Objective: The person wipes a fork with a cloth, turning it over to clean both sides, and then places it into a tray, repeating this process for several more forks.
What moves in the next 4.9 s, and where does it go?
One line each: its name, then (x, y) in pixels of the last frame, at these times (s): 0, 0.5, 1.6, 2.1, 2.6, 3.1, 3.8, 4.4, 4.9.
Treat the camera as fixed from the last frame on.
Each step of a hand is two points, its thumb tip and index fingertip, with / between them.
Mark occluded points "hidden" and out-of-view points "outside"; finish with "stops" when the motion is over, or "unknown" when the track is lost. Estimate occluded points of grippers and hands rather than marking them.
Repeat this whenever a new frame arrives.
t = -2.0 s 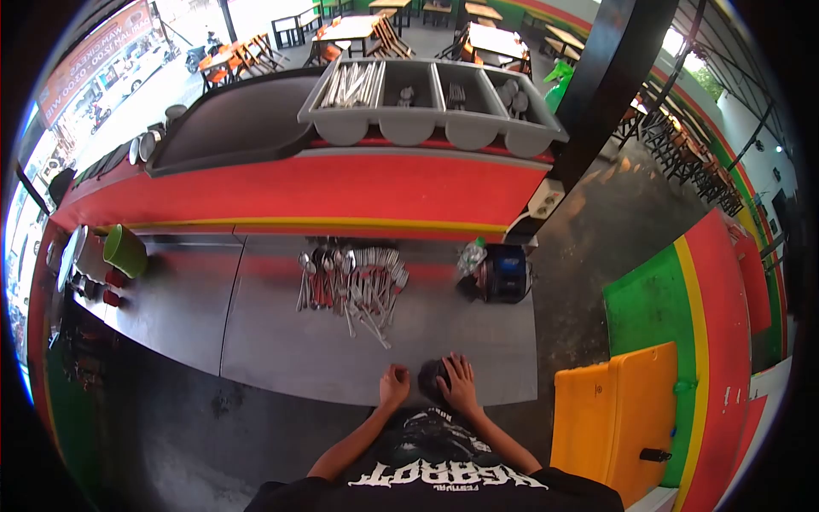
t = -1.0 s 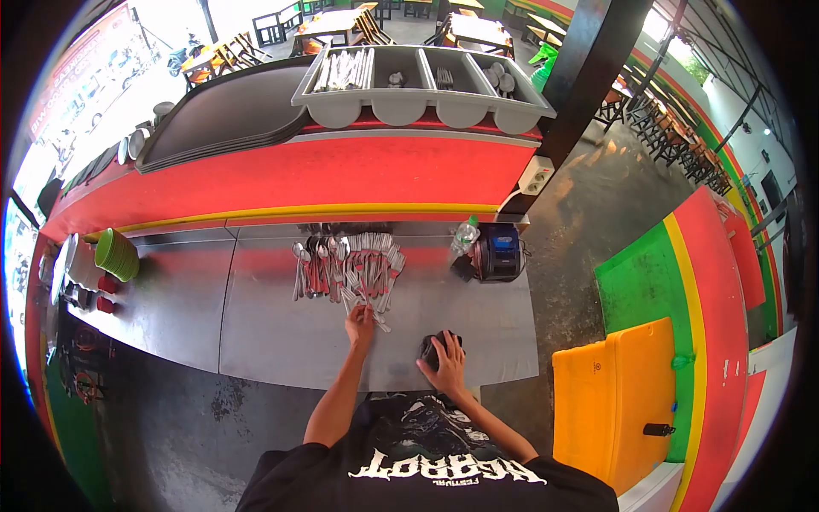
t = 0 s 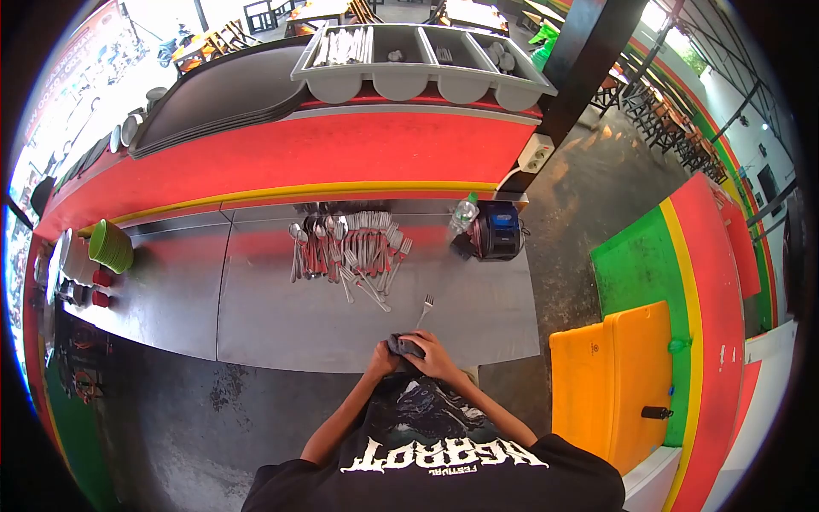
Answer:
dark gray and pink cloth: (406, 348) (421, 323) (404, 352) (425, 324) (436, 314) (464, 323) (461, 329) (461, 331) (407, 348)
metal fork: (421, 320) (415, 343) (416, 326) (409, 345) (411, 340) (409, 327) (414, 323) stops
left hand: (399, 352)/(398, 344) (410, 357)/(408, 361) (393, 352)/(395, 352) (399, 357)/(397, 363) (395, 356)/(393, 362) (389, 341)/(390, 339) (398, 338)/(395, 333) (399, 338)/(397, 344) (398, 353)/(399, 349)
right hand: (406, 356)/(402, 338) (422, 333)/(421, 314) (406, 361)/(402, 344) (420, 317)/(427, 306) (433, 305)/(440, 294) (465, 313)/(476, 305) (462, 322)/(471, 313) (462, 321)/(471, 313) (405, 357)/(405, 341)

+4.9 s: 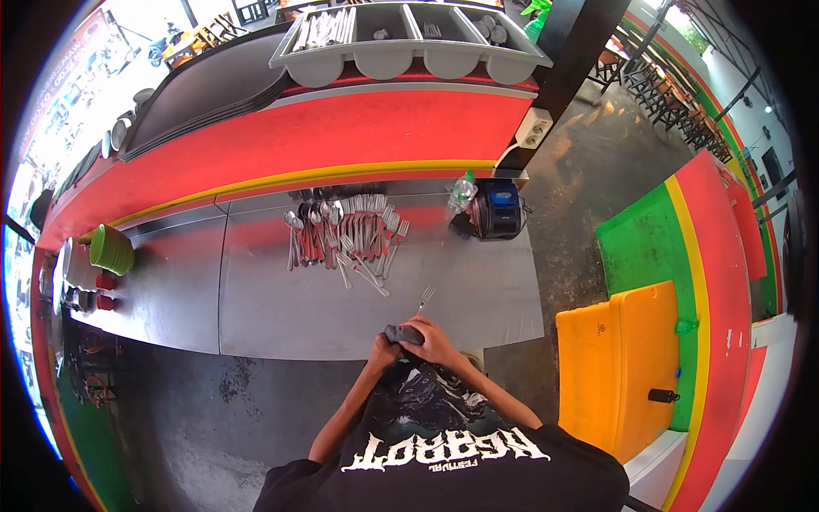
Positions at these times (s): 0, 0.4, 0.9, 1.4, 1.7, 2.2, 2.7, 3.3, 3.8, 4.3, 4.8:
dark gray and pink cloth: (403, 335) (420, 322) (436, 299) (413, 322) (422, 309) (457, 298) stops
metal fork: (420, 310) (408, 330) (410, 317) (415, 299) (420, 302) (434, 313) (436, 255) (458, 72) (451, 31) (450, 20) hidden
left hand: (398, 338)/(399, 334) (404, 340)/(408, 344) (394, 335)/(400, 341) (402, 325)/(407, 327) (405, 326)/(407, 330) (412, 339)/(418, 342) (434, 303)/(438, 306) (465, 125)/(466, 133) (443, 44)/(447, 55) (449, 59)/(457, 74) (395, 316)/(398, 325)
right hand: (403, 343)/(402, 327) (416, 323)/(416, 307) (436, 294)/(440, 279) (412, 322)/(414, 307) (418, 312)/(421, 295) (456, 290)/(464, 279) (439, 278)/(433, 271) (466, 96)/(454, 100) (456, 39)/(448, 50) (470, 64)/(461, 65) (447, 318)/(449, 308)

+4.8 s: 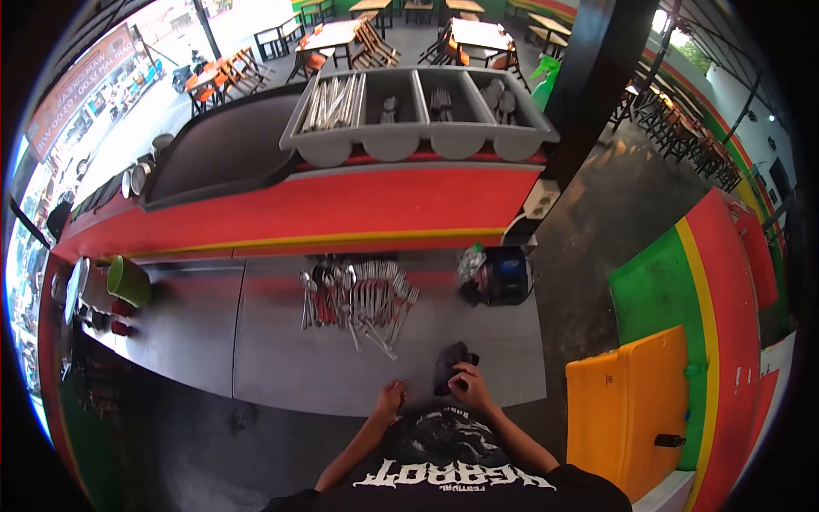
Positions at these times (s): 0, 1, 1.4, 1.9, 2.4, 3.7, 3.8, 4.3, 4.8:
dark gray and pink cloth: (452, 365) (444, 355) (450, 347) (450, 346) (436, 384) (451, 384) (444, 399) (445, 391) (464, 365)
metal fork: hidden (385, 320) (405, 363) (416, 370) (424, 363) (419, 383) (424, 385) (430, 396) (437, 392)
left hand: (402, 379)/(404, 388) (393, 319)/(391, 326) (408, 382)/(406, 386) (420, 384)/(419, 388) (418, 387)/(420, 389) (416, 394)/(417, 397) (422, 398)/(422, 397) (429, 405)/(430, 404) (427, 407)/(429, 408)
right hand: (450, 384)/(452, 376) (434, 372)/(437, 357) (443, 360)/(448, 345) (448, 355)/(451, 343) (434, 380)/(433, 362) (453, 378)/(452, 365) (446, 393)/(443, 377) (444, 386)/(446, 372) (468, 354)/(477, 347)

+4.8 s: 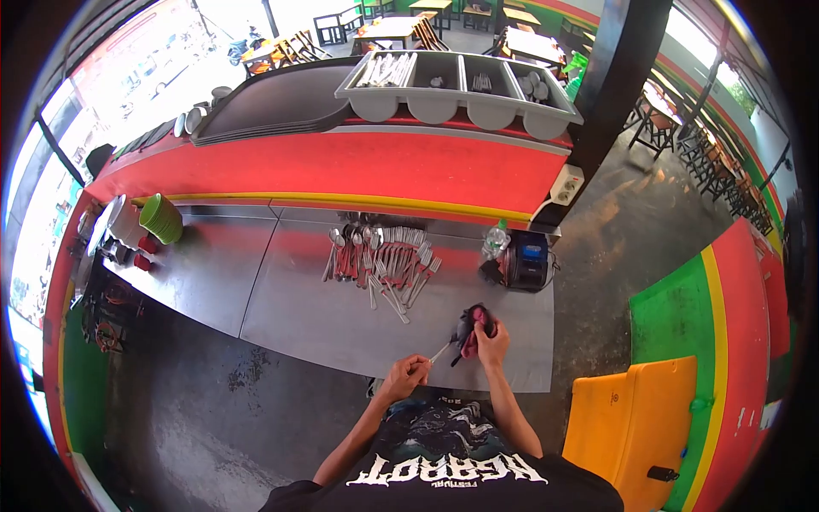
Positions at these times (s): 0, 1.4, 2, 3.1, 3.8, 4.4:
dark gray and pink cloth: (472, 330) (455, 348) (481, 345) (475, 340) (451, 320) (451, 320)
metal fork: (442, 351) (447, 349) (460, 376) (455, 360) (461, 310) (486, 224)
left hand: (428, 364)/(430, 367) (437, 365)/(436, 370) (437, 388)/(443, 390) (441, 372)/(440, 376) (445, 350)/(454, 353) (474, 265)/(480, 274)
right hand: (479, 322)/(489, 318) (460, 333)/(454, 334) (499, 326)/(492, 330) (476, 333)/(486, 331) (470, 331)/(453, 321) (484, 252)/(475, 245)

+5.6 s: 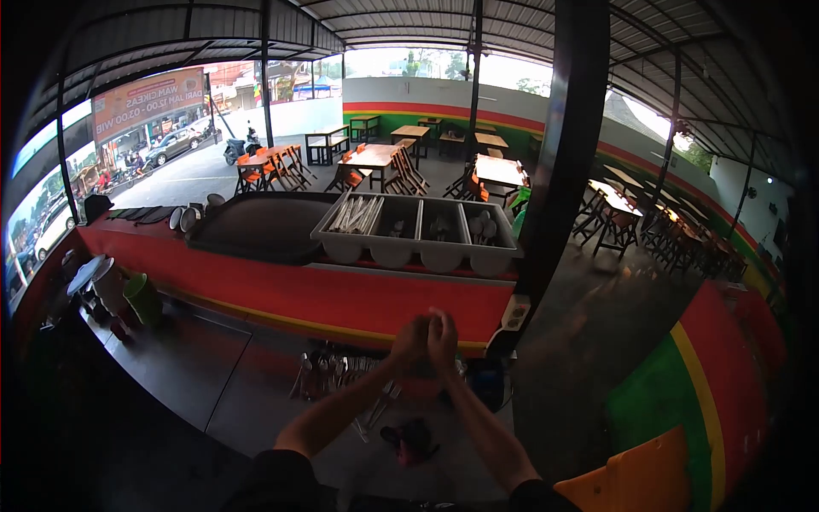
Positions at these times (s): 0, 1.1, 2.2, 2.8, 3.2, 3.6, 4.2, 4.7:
dark gray and pink cloth: (411, 442) (411, 442) (409, 437) (408, 436) (363, 440) (349, 440) (396, 429) (335, 452)
metal fork: hidden hidden (351, 420) (346, 424) (354, 449) (359, 444) stops
left hand: (433, 331)/(430, 324) (364, 431)/(354, 428) (355, 431)/(345, 434) (345, 440)/(347, 445) (347, 456)/(350, 460) (347, 458)/(347, 461) (342, 456)/(343, 461) (336, 451)/(342, 454)
right hand: (434, 317)/(433, 309) (391, 450)/(390, 436) (399, 450)/(404, 437) (400, 445)/(411, 431) (363, 448)/(373, 438) (352, 452)/(358, 437) (398, 434)/(410, 427) (335, 463)/(341, 449)

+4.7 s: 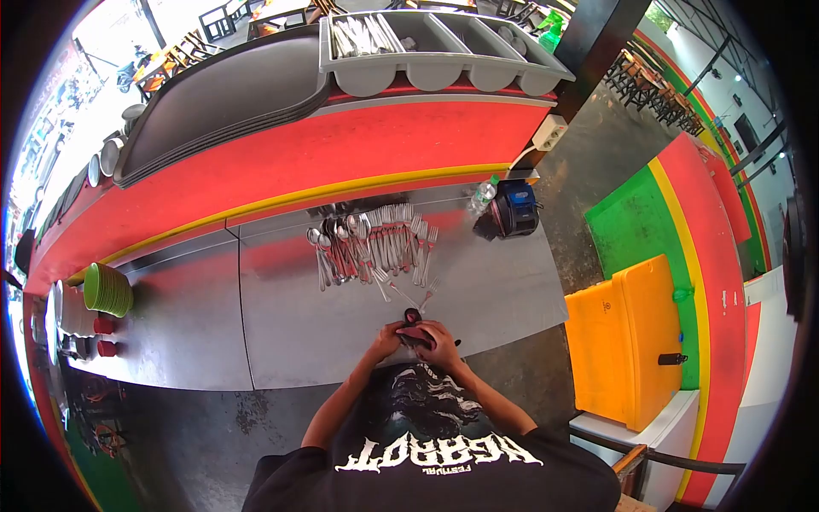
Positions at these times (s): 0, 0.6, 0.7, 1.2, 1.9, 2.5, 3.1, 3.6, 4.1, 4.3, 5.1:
dark gray and pink cloth: (415, 333) (428, 295) (429, 289) (451, 285) (395, 334) (413, 299) (456, 276) (395, 329) (432, 292) (434, 287) (443, 288)
metal fork: (421, 308) (416, 313) (417, 309) (414, 312) (415, 307) (406, 318) (410, 311) (414, 306) (410, 311) (410, 308) (396, 298)
left hand: (406, 329)/(411, 329) (410, 328)/(411, 334) (410, 327)/(412, 332) (411, 330)/(404, 335) (401, 335)/(403, 346) (398, 327)/(398, 345) (396, 327)/(397, 345) (397, 327)/(401, 339) (398, 325)/(398, 343) (397, 324)/(398, 343) (387, 303)/(383, 322)
right hand: (419, 345)/(419, 326) (432, 301)/(436, 286) (433, 296)/(438, 281) (456, 282)/(466, 277) (403, 345)/(398, 328) (413, 301)/(418, 291) (456, 270)/(461, 271) (399, 334)/(398, 317) (431, 292)/(439, 280) (437, 285)/(444, 275) (415, 296)/(409, 288)

